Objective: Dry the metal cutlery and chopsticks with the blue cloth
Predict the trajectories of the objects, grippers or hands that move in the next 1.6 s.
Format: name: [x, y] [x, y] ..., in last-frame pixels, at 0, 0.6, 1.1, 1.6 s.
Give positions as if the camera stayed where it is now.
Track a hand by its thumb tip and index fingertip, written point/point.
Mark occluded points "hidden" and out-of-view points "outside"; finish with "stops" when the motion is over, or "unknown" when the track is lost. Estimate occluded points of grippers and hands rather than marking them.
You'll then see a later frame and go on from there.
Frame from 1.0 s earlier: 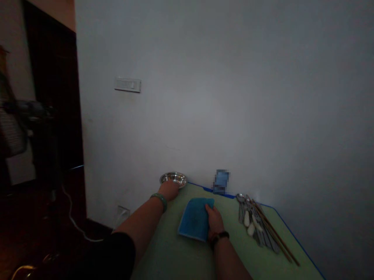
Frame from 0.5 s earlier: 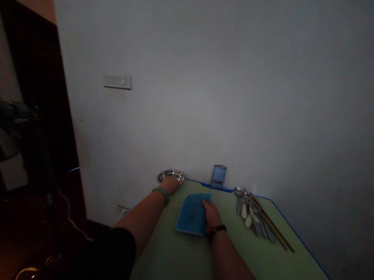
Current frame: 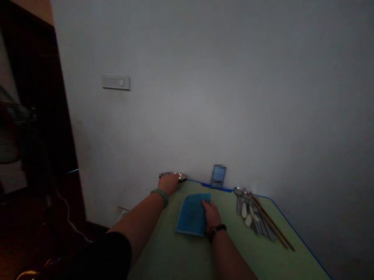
blue cloth: [192, 214] [196, 203] [205, 209] [203, 218]
stainless steel bowl: [173, 177] [184, 177] [195, 191] [207, 200]
left hand: [177, 181]/[177, 180] [182, 189]/[184, 188] [196, 206]/[196, 205] [194, 203]/[192, 209]
right hand: [201, 200]/[200, 199] [203, 196]/[198, 192] [214, 194]/[201, 190] [221, 195]/[209, 190]

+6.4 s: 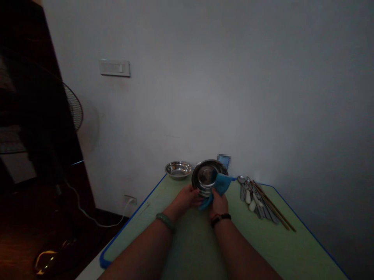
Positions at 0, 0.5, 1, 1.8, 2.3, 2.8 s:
blue cloth: [220, 186] [217, 182] [216, 183] [212, 188] [205, 195] [198, 204]
stainless steel bowl: [208, 177] [202, 187] [203, 180] [195, 174] [205, 186] [194, 176]
left hand: [203, 191]/[200, 191] [190, 181]/[191, 175] [198, 187]/[189, 173] [192, 188]/[193, 184] [199, 197]/[201, 186] [190, 185]/[183, 177]
right hand: [212, 187]/[210, 186] [214, 188]/[215, 185] [211, 190]/[214, 185] [209, 185]/[201, 185] unknown

